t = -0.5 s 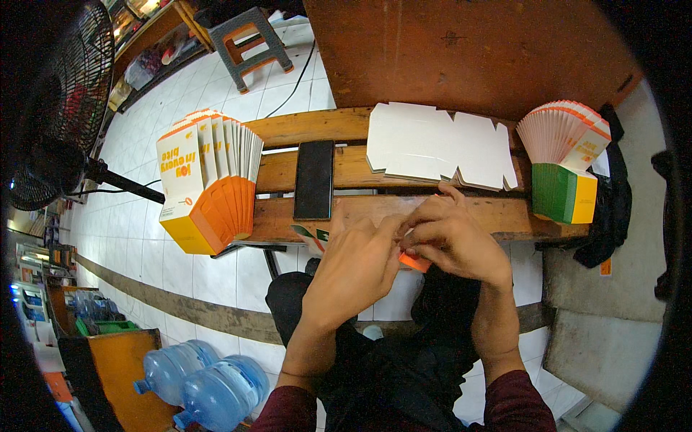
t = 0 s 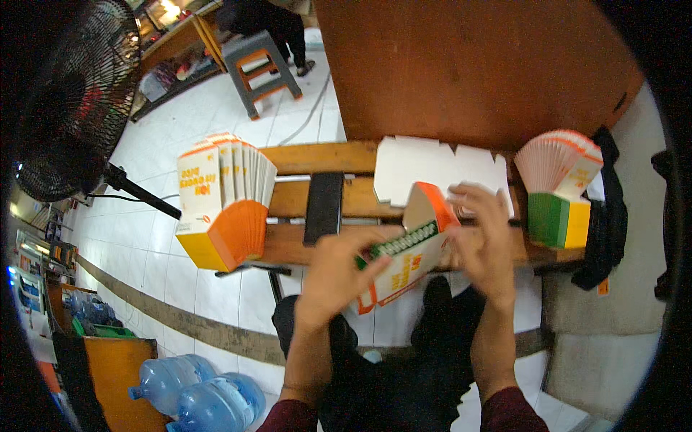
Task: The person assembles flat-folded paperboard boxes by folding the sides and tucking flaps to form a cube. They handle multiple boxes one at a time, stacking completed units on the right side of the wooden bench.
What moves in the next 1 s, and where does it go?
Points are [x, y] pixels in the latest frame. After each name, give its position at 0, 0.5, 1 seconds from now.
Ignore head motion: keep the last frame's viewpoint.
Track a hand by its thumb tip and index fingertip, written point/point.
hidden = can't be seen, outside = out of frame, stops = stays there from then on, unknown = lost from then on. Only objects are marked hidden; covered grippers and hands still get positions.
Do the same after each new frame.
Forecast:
orange, green and white paperboard box: [405, 251] [434, 221] [427, 228]
left hand: [392, 260]/[383, 243] [426, 243]/[425, 226] [398, 235]/[398, 218]
right hand: [449, 228]/[455, 201] [443, 227]/[450, 216] [418, 252]/[417, 246]

